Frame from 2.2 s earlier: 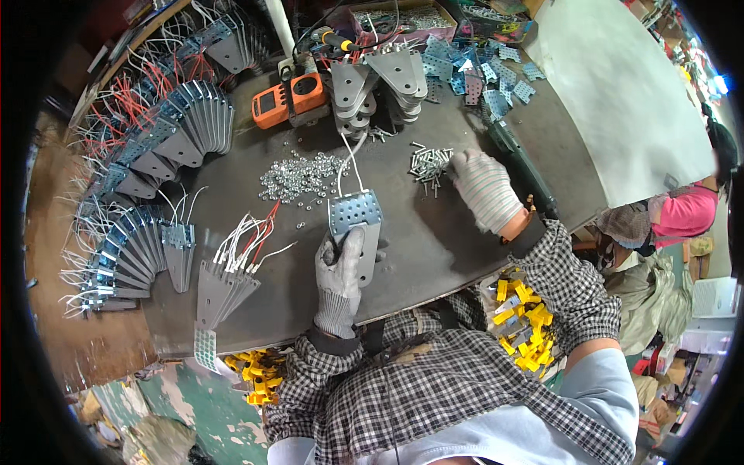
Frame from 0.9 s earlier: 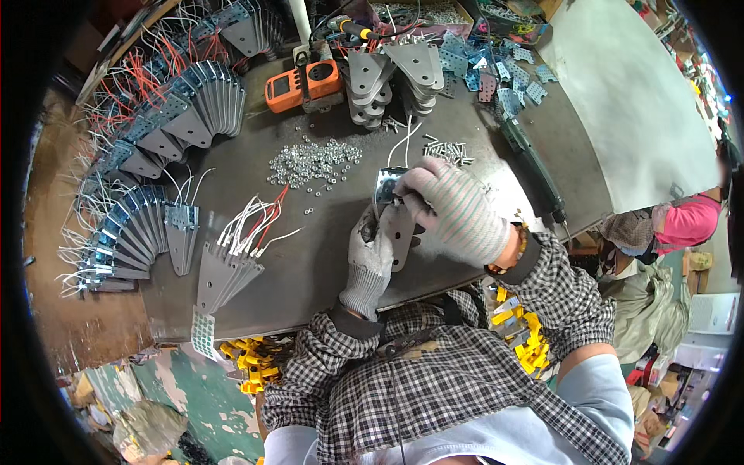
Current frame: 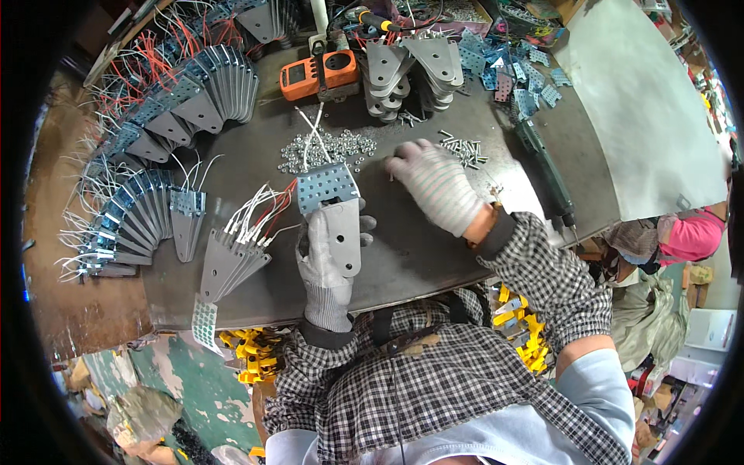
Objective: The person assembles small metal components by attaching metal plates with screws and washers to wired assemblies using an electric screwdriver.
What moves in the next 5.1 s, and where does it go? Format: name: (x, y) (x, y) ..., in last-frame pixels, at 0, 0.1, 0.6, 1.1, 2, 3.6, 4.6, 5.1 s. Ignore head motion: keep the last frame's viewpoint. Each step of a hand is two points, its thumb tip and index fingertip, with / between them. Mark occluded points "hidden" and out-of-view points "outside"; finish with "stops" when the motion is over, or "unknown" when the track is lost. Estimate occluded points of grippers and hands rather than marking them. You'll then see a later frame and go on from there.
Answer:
grey triangular wired element: (341, 228) (347, 230) (392, 226) (414, 190) (526, 171) (408, 198) (406, 201) (410, 209)
dark green electric screwdriver: (544, 172) (544, 172) (544, 172) (544, 172) (544, 172) (544, 172) (544, 172) (550, 155)
blue perforated metal plate: (327, 187) (334, 188) (377, 178) (407, 154) hidden (401, 171) stops
blue perforated metal plate: hidden hidden hidden hidden (507, 138) (393, 173) stops
left hand: (312, 212)/(341, 196) (317, 212)/(345, 197) (377, 206)/(380, 194) (404, 206)/(412, 185) (483, 122)/(479, 112) (365, 158)/(360, 153) (392, 198)/(390, 186) (387, 198)/(400, 176)
right hand: (404, 177)/(403, 168) (394, 178)/(397, 173) (390, 192)/(385, 178) (414, 206)/(399, 164) (539, 181)/(532, 136) (406, 228)/(415, 172) (407, 230)/(411, 173) (545, 174)/(556, 156)

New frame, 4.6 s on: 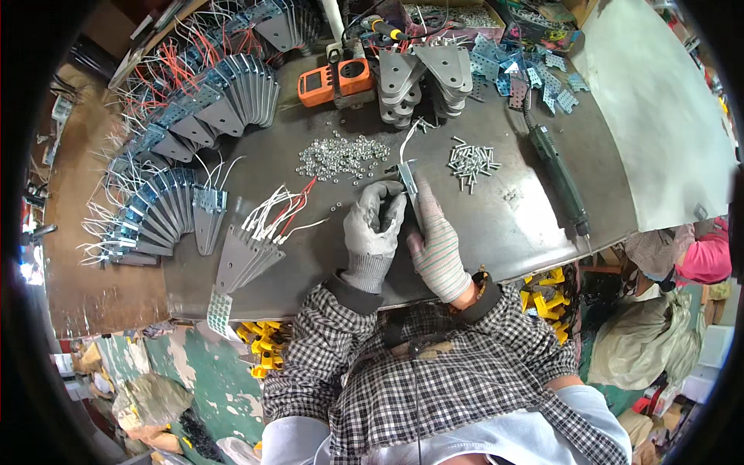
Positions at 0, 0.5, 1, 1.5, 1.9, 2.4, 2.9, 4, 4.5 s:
grey triangular wired element: (415, 206) (416, 215) (415, 218) (414, 220) (415, 218) (413, 222) (402, 219) (407, 212) (403, 204)
dark green electric screwdriver: (559, 178) (564, 161) (516, 170) (506, 168) (505, 169) (502, 162) (510, 162) (504, 180) (501, 180)
blue perforated metal plate: (409, 178) (405, 174) (403, 179) (404, 185) (405, 184) (400, 188) (394, 186) (415, 224) (415, 225)
blue perforated metal plate: (402, 179) (398, 176) (396, 179) (397, 186) (398, 186) (393, 189) (381, 190) (407, 227) (407, 230)
left hand: (402, 203)/(400, 191) (397, 203)/(408, 181) (400, 204)/(405, 188) (394, 207)/(388, 180) (408, 210)/(392, 180) (415, 204)/(405, 212) (372, 167)/(395, 174) (422, 241)/(406, 197) (332, 208)/(329, 204)
right hand: (416, 234)/(420, 179) (558, 181)/(570, 162) (540, 146)/(530, 138) (525, 145)/(518, 141) (525, 146)/(518, 140) (524, 141)/(516, 139) (533, 146)/(517, 130) (526, 161)/(513, 149) (520, 159)/(508, 145)

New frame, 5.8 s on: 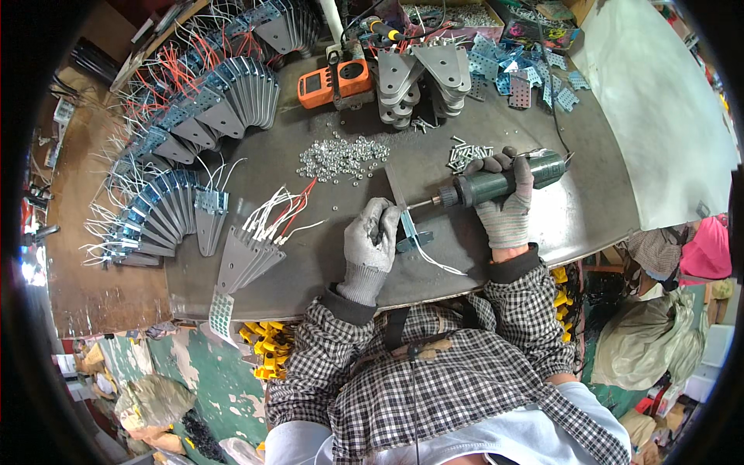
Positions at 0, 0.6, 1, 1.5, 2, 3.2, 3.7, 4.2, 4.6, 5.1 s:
grey triangular wired element: (401, 206) (392, 204) (391, 205) (346, 186) (214, 224) hidden hidden hidden hidden hidden
grey triangular wired element: hidden hidden hidden hidden hidden (416, 230) (401, 245) (385, 234) (390, 226) (397, 222)
dark green electric screwdriver: (502, 180) (505, 167) (570, 129) (554, 157) (558, 168) stops
blue perforated metal plate: (413, 227) (401, 233) (392, 238) (379, 175) (217, 202) hidden hidden hidden hidden hidden
blue perforated metal plate: (405, 231) (390, 237) hidden hidden hidden hidden hidden hidden hidden hidden
blue perforated metal plate: hidden hidden hidden hidden hidden hidden (404, 222) (372, 193) (376, 190) (382, 181)
left hand: (393, 211)/(394, 212) (374, 206)/(384, 205) (367, 229)/(388, 205) (335, 202)/(320, 155) (224, 238)/(194, 221) (420, 220)/(433, 206) (386, 234)/(403, 209) (376, 217)/(397, 207) (389, 209)/(407, 211) (378, 197)/(408, 198)
right hand: (522, 161)/(511, 152) (513, 156)/(505, 147) (547, 135)/(504, 111) (561, 171)/(574, 150) (500, 169)/(504, 146) (516, 129)/(510, 116) (459, 136)/(455, 133) (468, 137)/(464, 130) (461, 140)/(452, 138) (453, 151)/(445, 139)

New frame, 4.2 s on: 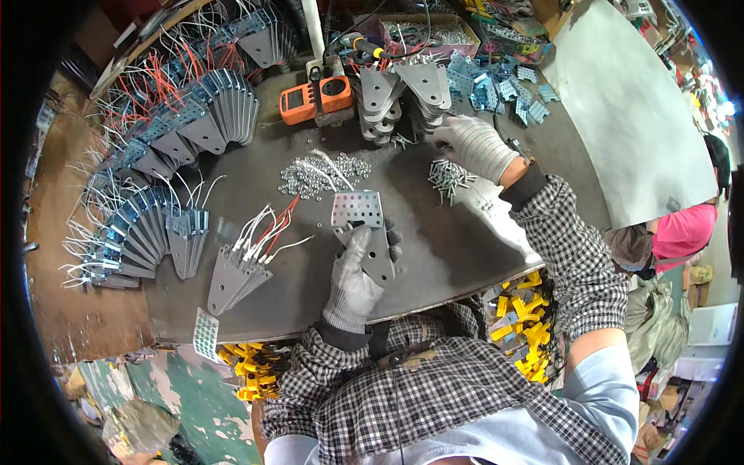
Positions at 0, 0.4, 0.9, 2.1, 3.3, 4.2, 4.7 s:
grey triangular wired element: (371, 249) (376, 241) (382, 236) (408, 236) (553, 192) (429, 214) (408, 213)
blue perforated metal plate: (357, 209) (361, 206) (367, 197) (391, 195) hidden hidden (404, 194)
left hand: (362, 232)/(381, 222) (374, 225)/(391, 226) (364, 213)/(391, 213) (394, 219)/(402, 209) (479, 90)/(467, 83) (381, 192)/(377, 184) (382, 187)/(381, 181)
right hand: (445, 152)/(441, 145) (438, 155)/(428, 153) (431, 166)/(423, 155) (407, 208)/(400, 200) (560, 192)/(563, 166) (440, 227)/(429, 171) (404, 241)/(412, 191)

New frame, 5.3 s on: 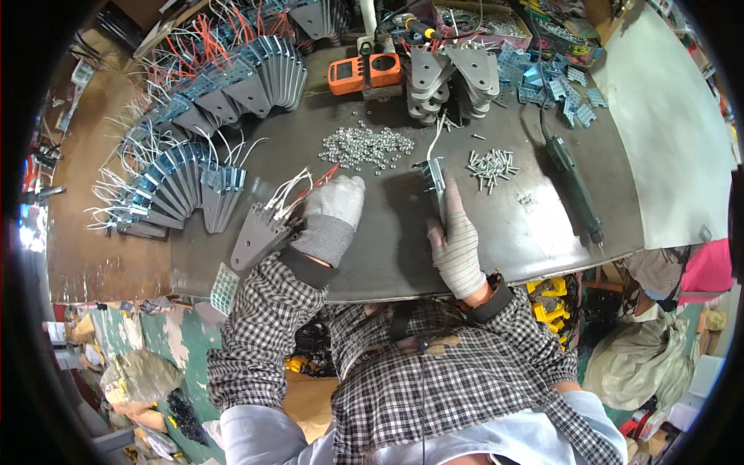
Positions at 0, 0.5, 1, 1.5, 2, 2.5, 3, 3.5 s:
grey triangular wired element: (441, 198) (436, 201) (434, 214) stops
dark green electric screwdriver: (574, 188) (574, 188) (574, 188) (578, 182) (536, 174) (534, 172) stops
blue perforated metal plate: (438, 174) (434, 174) (425, 175) (423, 175) stops
left hand: (349, 196)/(346, 196) (424, 196)/(423, 187) (423, 198)/(428, 180) (421, 197)/(426, 180) (418, 197)/(419, 176) (411, 197)/(407, 174) (419, 203)/(414, 181) (421, 199)/(418, 186)
right hand: (437, 224)/(451, 173) (438, 228)/(449, 174) (484, 207)/(497, 177) (586, 175)/(580, 151) (553, 156)/(543, 146) (550, 154)/(542, 147) stops

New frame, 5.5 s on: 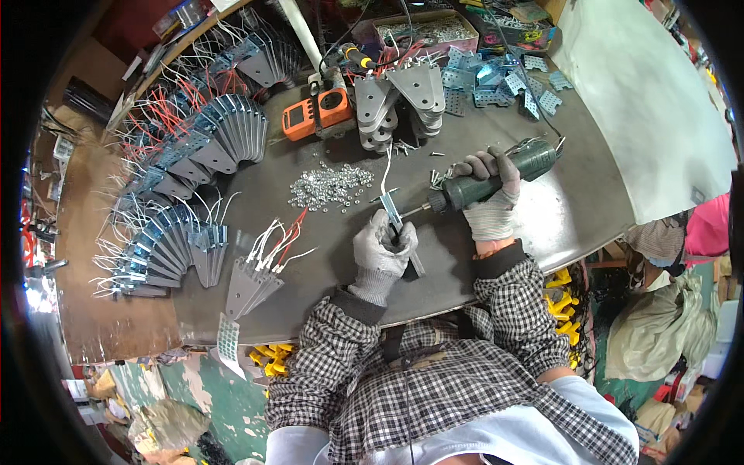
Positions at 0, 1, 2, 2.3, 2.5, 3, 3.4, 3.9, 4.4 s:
grey triangular wired element: (407, 241) (407, 225) (403, 222) (403, 222) (403, 222) (401, 223) (398, 222) (394, 221) (389, 231)
dark green electric screwdriver: (492, 178) (504, 191) (497, 196) (498, 196) (497, 196) (497, 198) (498, 192) (487, 178) (552, 150)
blue perforated metal plate: (393, 208) (417, 243) (414, 244) (414, 244) (413, 244) (411, 245) (408, 247) (398, 251) (408, 243)
blue perforated metal plate: (386, 209) (410, 245) (406, 249) (406, 249) (406, 249) (403, 250) (400, 251) hidden hidden
left hand: (401, 222)/(399, 229) (416, 261)/(401, 230) (338, 208)/(335, 209) (378, 232)/(379, 225) (388, 236)/(392, 225) (384, 231)/(387, 229) (387, 224)/(393, 224) (374, 229)/(378, 219) (382, 236)/(402, 205)
right hand: (505, 158)/(499, 159) (522, 176)/(510, 160) (515, 176)/(502, 160) (514, 177)/(500, 161) (515, 177)/(501, 162) (516, 180)/(504, 168) (513, 177)/(504, 159) (489, 183)/(468, 142) (550, 179)/(561, 164)

